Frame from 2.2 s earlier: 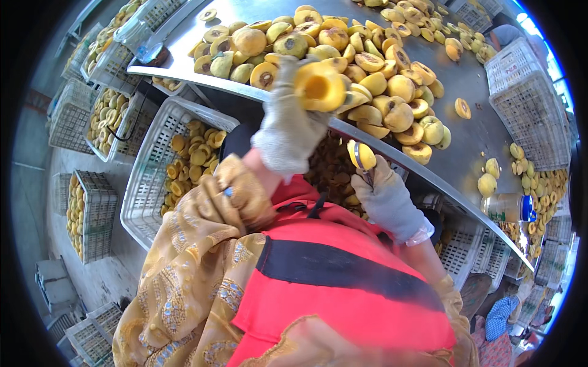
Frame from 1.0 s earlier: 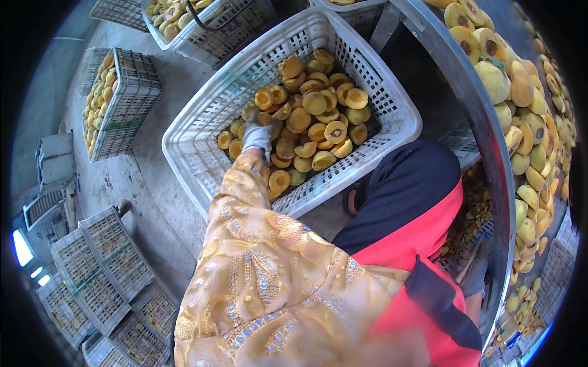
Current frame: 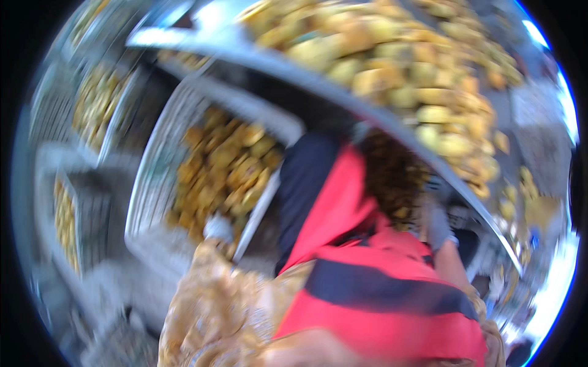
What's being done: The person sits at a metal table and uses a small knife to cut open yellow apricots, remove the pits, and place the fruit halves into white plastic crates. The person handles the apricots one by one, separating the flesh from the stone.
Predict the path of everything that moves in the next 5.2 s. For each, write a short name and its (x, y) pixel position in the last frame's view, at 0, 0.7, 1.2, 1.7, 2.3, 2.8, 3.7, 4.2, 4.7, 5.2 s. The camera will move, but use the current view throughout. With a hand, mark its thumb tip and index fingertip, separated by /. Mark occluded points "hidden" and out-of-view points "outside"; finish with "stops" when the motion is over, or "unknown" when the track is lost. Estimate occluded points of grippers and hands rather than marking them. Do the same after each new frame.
small metal pitting knife: hidden hidden (442, 207) (486, 166) (483, 179) (480, 189) (465, 207) (478, 212) (461, 212) (484, 168)
yellow apricot half: hidden hidden hidden (446, 199) (486, 175) (481, 181) (467, 182) (449, 167) hidden hidden
yellow apricot half: (365, 85) (365, 85) (365, 85) (365, 85) (365, 85) (365, 85) (365, 85) (365, 85) (359, 86) (464, 153)
left hand: (228, 228)/(226, 222) (242, 174)/(238, 157) (287, 131)/(279, 113) (447, 187)/(452, 157) (479, 191)/(483, 183) (498, 185)/(485, 151) (486, 184)/(471, 163) (465, 154)/(445, 134) (351, 89)/(342, 55) (460, 153)/(448, 105)
right hand: (427, 192)/(418, 204) (439, 215)/(435, 221) (433, 224)/(431, 226) (478, 190)/(467, 189) (496, 207)/(491, 195) (473, 211)/(467, 206) (459, 225)/(449, 227) (472, 244)/(468, 248) (456, 231)/(456, 235) (475, 184)/(470, 188)

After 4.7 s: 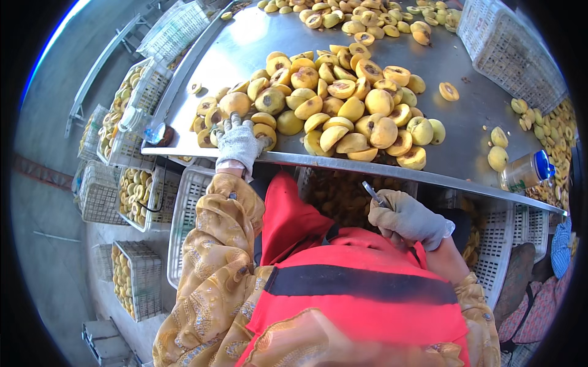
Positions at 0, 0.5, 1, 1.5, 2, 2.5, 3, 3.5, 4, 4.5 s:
small metal pitting knife: (373, 194) (351, 141) (353, 161) (340, 170) (339, 180) (354, 175) (362, 198) (380, 174) (376, 144) (348, 165)
yellow apricot half: (263, 137) (314, 144) (335, 152) (337, 149) (345, 155) (359, 159) (235, 181) hidden hidden hidden
yellow apricot half: (264, 120) (264, 120) (264, 120) (264, 120) (264, 120) (264, 120) (264, 120) (272, 119) (340, 168) (329, 165)
left hand: (265, 140)/(250, 122) (311, 146)/(295, 117) (322, 146)/(320, 124) (322, 145)/(323, 125) (337, 135)/(345, 130) (348, 132)/(360, 132) (236, 140)/(236, 140) (278, 128)/(273, 115) (352, 188)/(345, 136) (325, 174)/(331, 140)
right hand: (373, 214)/(382, 219) (340, 161)/(348, 168) (343, 185)/(341, 181) (331, 188)/(334, 183) (329, 201)/(336, 211) (355, 198)/(365, 204) (364, 215)/(359, 210) (372, 191)/(377, 197) (359, 162)/(355, 163) (342, 194)/(336, 183)

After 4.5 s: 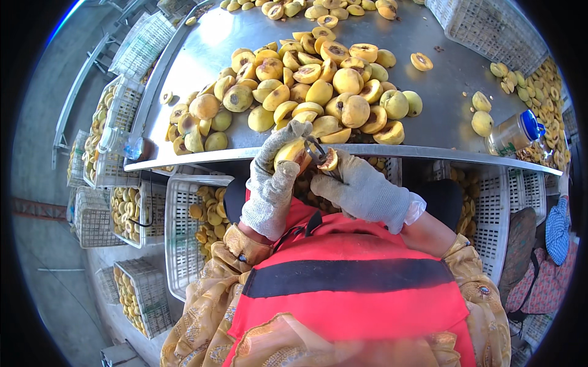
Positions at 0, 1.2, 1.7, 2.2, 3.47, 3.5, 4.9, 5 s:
small metal pitting knife: (316, 150) (316, 180) (322, 172) (359, 167) (322, 149) (325, 149) (349, 161) (346, 146)
yellow apricot half: (291, 154) (318, 161) (323, 155) hidden hidden hidden hidden hidden
yellow apricot half: (304, 118) (304, 118) (304, 118) (304, 118) (307, 136) (310, 136) hidden hidden
left hand: (289, 164)/(294, 128) (317, 139)/(325, 140) (304, 127)/(327, 130) (291, 143)/(275, 106) (301, 141)/(303, 115) (304, 138)/(306, 114) (295, 125)/(272, 105) (294, 125)/(273, 102)
right hand: (314, 182)/(307, 171) (309, 198)/(315, 204) (327, 203)/(340, 207) (361, 194)/(368, 199) (314, 169)/(316, 166) (315, 169)/(318, 164) (345, 182)/(352, 189) (341, 169)/(346, 175)

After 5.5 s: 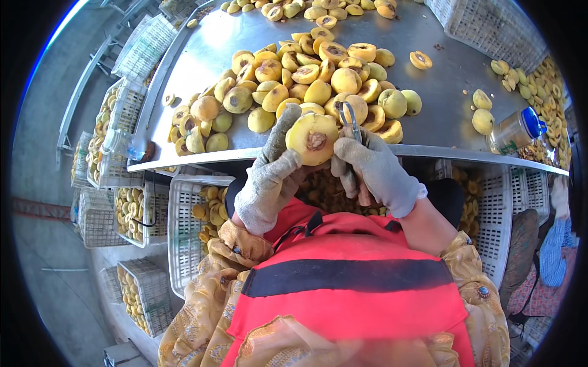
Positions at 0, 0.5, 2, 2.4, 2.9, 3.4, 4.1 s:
small metal pitting knife: (349, 122) (314, 158) (308, 161) (309, 161) (316, 159) (328, 170) (329, 163)
pale yellow apricot half: (312, 139) (295, 158) (301, 136) (302, 153) (312, 145) (313, 147) (313, 150)
left hand: (291, 151)/(296, 111) (254, 130)/(300, 125) (288, 125)/(298, 111) (287, 120)/(310, 127) (301, 127)/(310, 120) (322, 139)/(324, 131) (259, 115)/(319, 114)
right hand: (338, 142)/(339, 153) (318, 181)/(328, 170) (305, 174)/(306, 170) (304, 186)/(312, 191) (310, 183)/(316, 190) (315, 185)/(319, 191) (340, 177)/(347, 181)

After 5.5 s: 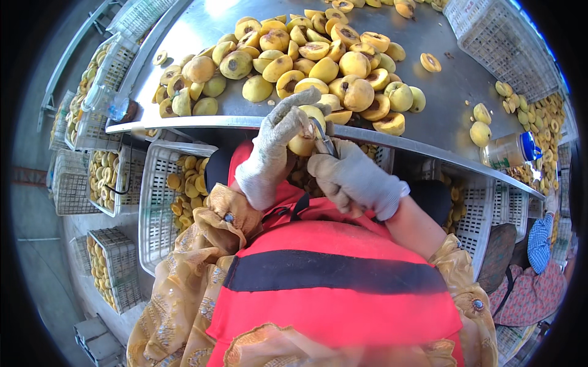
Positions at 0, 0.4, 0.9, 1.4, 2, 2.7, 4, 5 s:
small metal pitting knife: (322, 138) (319, 142) (314, 136) (313, 156) (329, 150) (322, 156) (387, 146) (351, 111)
pale yellow apricot half: (306, 130) (309, 126) (296, 136) (301, 148) (329, 132) (328, 129) (172, 198) hidden
yellow apricot half: (311, 87) (311, 87) (311, 87) (311, 87) (311, 87) (311, 87) (311, 87) (315, 104)
left hand: (296, 109)/(311, 97) (289, 99)/(299, 88) (271, 96)/(306, 98) (288, 98)/(316, 115) (326, 115)/(331, 105) (321, 103)/(333, 104) (171, 166)/(156, 153) (312, 102)/(306, 69)
right hand: (313, 166)/(313, 171) (314, 155)/(318, 144) (313, 154)/(320, 144) (319, 172)/(319, 149) (312, 171)/(312, 175) (309, 174)/(312, 180) (367, 169)/(374, 173) (332, 137)/(335, 141)

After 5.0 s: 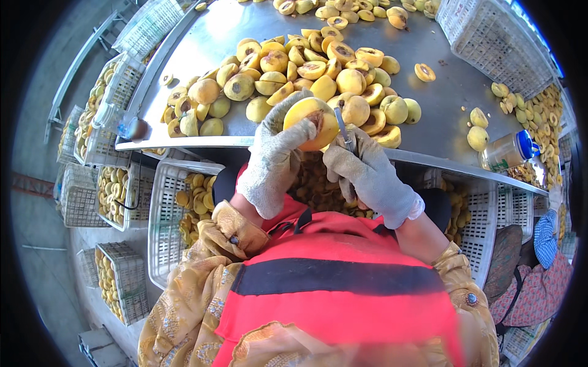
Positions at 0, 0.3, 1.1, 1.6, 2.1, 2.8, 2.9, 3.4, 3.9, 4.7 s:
small metal pitting knife: (344, 128) (338, 139) (319, 164) (315, 173) (308, 171) (355, 154) (355, 140) (346, 123) (320, 149) (315, 172)
yellow apricot half: (311, 124) (312, 135) (313, 143) (316, 147) (298, 140) hidden hidden hidden hidden hidden
yellow apricot half: (292, 105) (292, 105) (292, 105) (292, 105) (292, 105) (301, 108) (295, 105) (304, 139) (307, 138) (315, 146)
left hand: (308, 122)/(301, 91) (296, 119)/(311, 101) (310, 129)/(315, 119) (313, 130)/(318, 123) (268, 115)/(292, 115) (299, 105)/(288, 90) (294, 103)/(282, 86) (274, 122)/(304, 110) (284, 126)/(299, 108) (308, 127)/(317, 121)
right hand: (327, 154)/(331, 158) (327, 161)/(330, 160) (308, 182)/(314, 190) (307, 192)/(319, 207) (315, 201)/(335, 207) (346, 177)/(356, 187) (343, 163)/(351, 173) (327, 144)/(334, 152) (311, 170)/(309, 162) (302, 189)/(310, 196)

